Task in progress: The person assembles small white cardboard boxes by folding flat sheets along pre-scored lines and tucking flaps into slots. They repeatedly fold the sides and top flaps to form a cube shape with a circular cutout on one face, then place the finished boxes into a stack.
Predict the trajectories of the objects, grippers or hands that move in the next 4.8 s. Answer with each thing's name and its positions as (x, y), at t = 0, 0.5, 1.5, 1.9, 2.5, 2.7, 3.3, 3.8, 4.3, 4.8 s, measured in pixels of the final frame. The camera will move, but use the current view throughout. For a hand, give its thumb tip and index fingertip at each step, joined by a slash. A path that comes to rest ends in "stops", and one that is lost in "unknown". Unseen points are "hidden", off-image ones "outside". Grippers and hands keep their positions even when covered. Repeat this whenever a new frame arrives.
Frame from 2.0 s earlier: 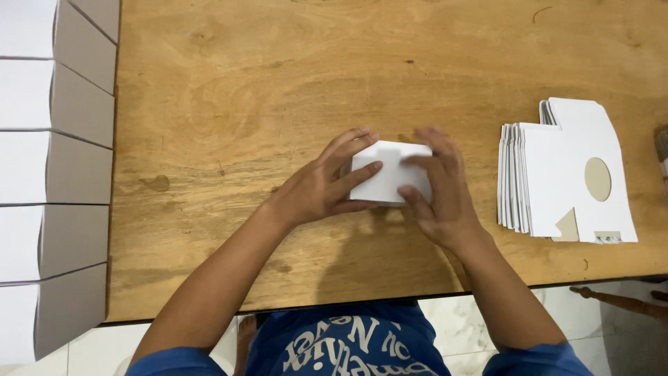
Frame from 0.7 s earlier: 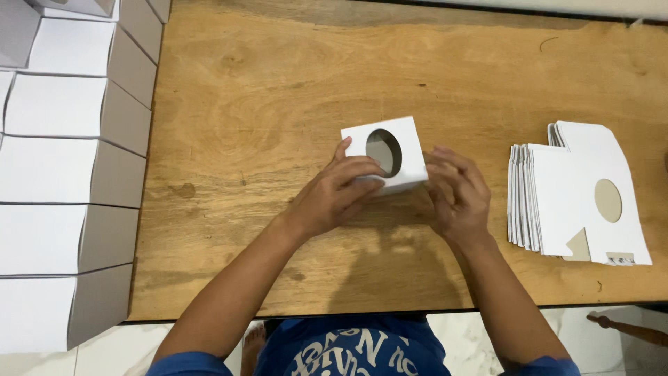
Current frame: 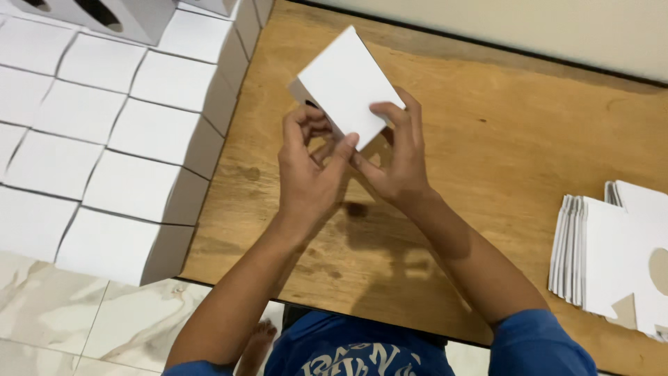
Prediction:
white cardboard box with oval cutout: (347, 92) (177, 5) outside outside outside stops
white cardboard box blank with oval cutout: (631, 261) (631, 261) (631, 261) (631, 261) (631, 261) (631, 261) (631, 261) outside (561, 161) (493, 113)
left hand: (356, 137)/(320, 115) (194, 31)/(161, 6) (173, 10)/outside (169, 9)/outside (321, 63)/(313, 50) (502, 149)/(490, 138) (584, 259)/(600, 231) (555, 312)/(655, 256) (533, 110)/(515, 96) (488, 115)/(477, 50)
right hand: (343, 149)/(376, 107) (211, 43)/outside (183, 17)/outside (175, 20)/outside (300, 65)/(287, 30) (452, 151)/(455, 125) (587, 266)/(609, 238) outside (642, 191)/outside (498, 123)/(620, 37)

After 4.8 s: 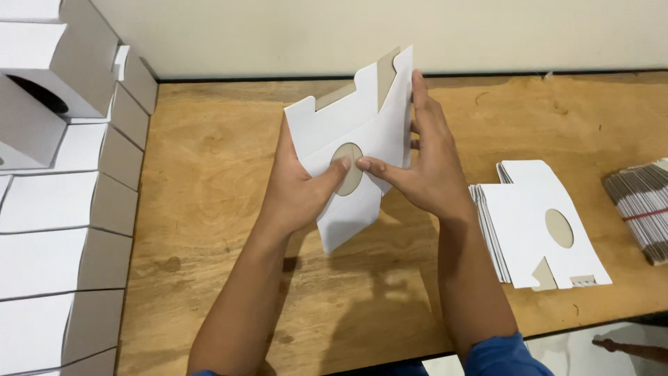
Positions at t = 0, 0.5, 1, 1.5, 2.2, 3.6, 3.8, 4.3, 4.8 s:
white cardboard box blank with oval cutout: (355, 151) (345, 148) (348, 143) (348, 114) (350, 134) (362, 129) (352, 140) (367, 149) (353, 144)
left hand: (346, 157)/(319, 106) (338, 142)/(254, 88) (319, 119)/(238, 90) (317, 157)/(257, 84) (290, 160)/(261, 129) (332, 176)/(282, 108) (322, 179)/(267, 112) (357, 236)/(358, 157) (334, 156)/(306, 119)
right hand: (360, 160)/(421, 71) (360, 158)/(395, 78) (383, 124)/(387, 162) (365, 160)/(394, 94) (413, 175)/(441, 89) (352, 186)/(417, 142) (463, 167)/(412, 102) (388, 135)/(402, 117) (381, 144)/(398, 156)

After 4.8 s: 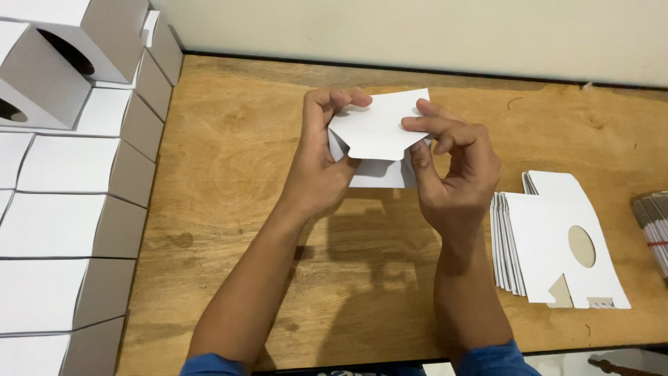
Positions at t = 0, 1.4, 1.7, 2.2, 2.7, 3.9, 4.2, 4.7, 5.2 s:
white cardboard box blank with oval cutout: (382, 138) (402, 154) (398, 156) (396, 144) (396, 139) (381, 111) (396, 129) (403, 153) (387, 200)
left hand: (368, 148)/(346, 106) (397, 185)/(367, 130) (397, 224)/(389, 131) (402, 202)/(391, 112) (386, 158)/(394, 120) (343, 154)/(355, 134) (367, 165)/(371, 128) (354, 160)/(350, 89) (333, 168)/(363, 123)
right hand: (422, 141)/(441, 155) (549, 153)/(454, 138) (426, 161)/(433, 136) (412, 165)/(423, 148) (405, 152)/(415, 137) (454, 152)/(474, 85) (431, 196)/(476, 76) (476, 155)/(452, 148) (460, 196)/(437, 205)

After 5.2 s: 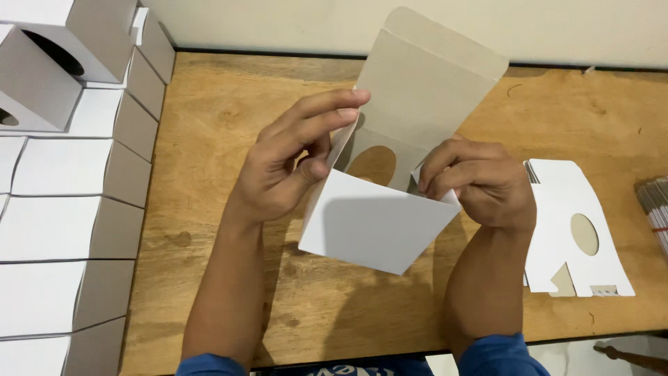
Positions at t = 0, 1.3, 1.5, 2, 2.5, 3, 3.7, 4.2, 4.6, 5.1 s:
white cardboard box blank with oval cutout: (381, 193) (397, 143) (385, 116) (403, 128) (373, 118) (367, 111) (375, 182) (382, 238) (377, 207) (401, 165)
left hand: (324, 163)/(353, 115) (372, 217)/(341, 73) (406, 189)/(340, 69) (365, 129)/(364, 88) (343, 109)/(342, 102) (360, 121)/(338, 86) (353, 122)/(379, 119) (360, 141)/(381, 138) (380, 143)/(374, 150) (382, 211)/(378, 105)
right hand: (456, 187)/(434, 198) (479, 137)/(450, 127) (462, 156)/(468, 115) (395, 143)/(402, 118) (395, 128)/(370, 114) (370, 136)/(371, 143) (455, 116)/(490, 75) (428, 133)/(422, 141) (402, 145)/(416, 134) (469, 99)/(469, 87)

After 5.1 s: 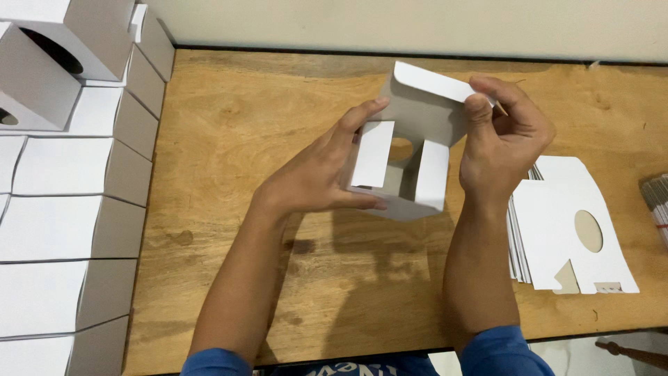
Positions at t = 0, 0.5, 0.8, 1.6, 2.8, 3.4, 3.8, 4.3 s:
white cardboard box blank with oval cutout: (405, 162) (387, 165) (391, 162) (393, 154) (387, 158) (368, 175) (359, 180) (360, 180)
left hand: (386, 208)/(382, 101) (382, 162)/(361, 134) (389, 182)/(363, 126) (374, 178)/(369, 117) (377, 202)/(362, 99) (357, 212)/(354, 146) (347, 211)/(354, 168) (350, 202)/(353, 168)
right hand: (474, 94)/(474, 82) (428, 153)/(414, 142) (426, 193)/(418, 158) (432, 132)/(467, 58) (420, 172)/(408, 152) (380, 193)/(371, 184) (364, 201)/(354, 193) (364, 205)/(348, 192)

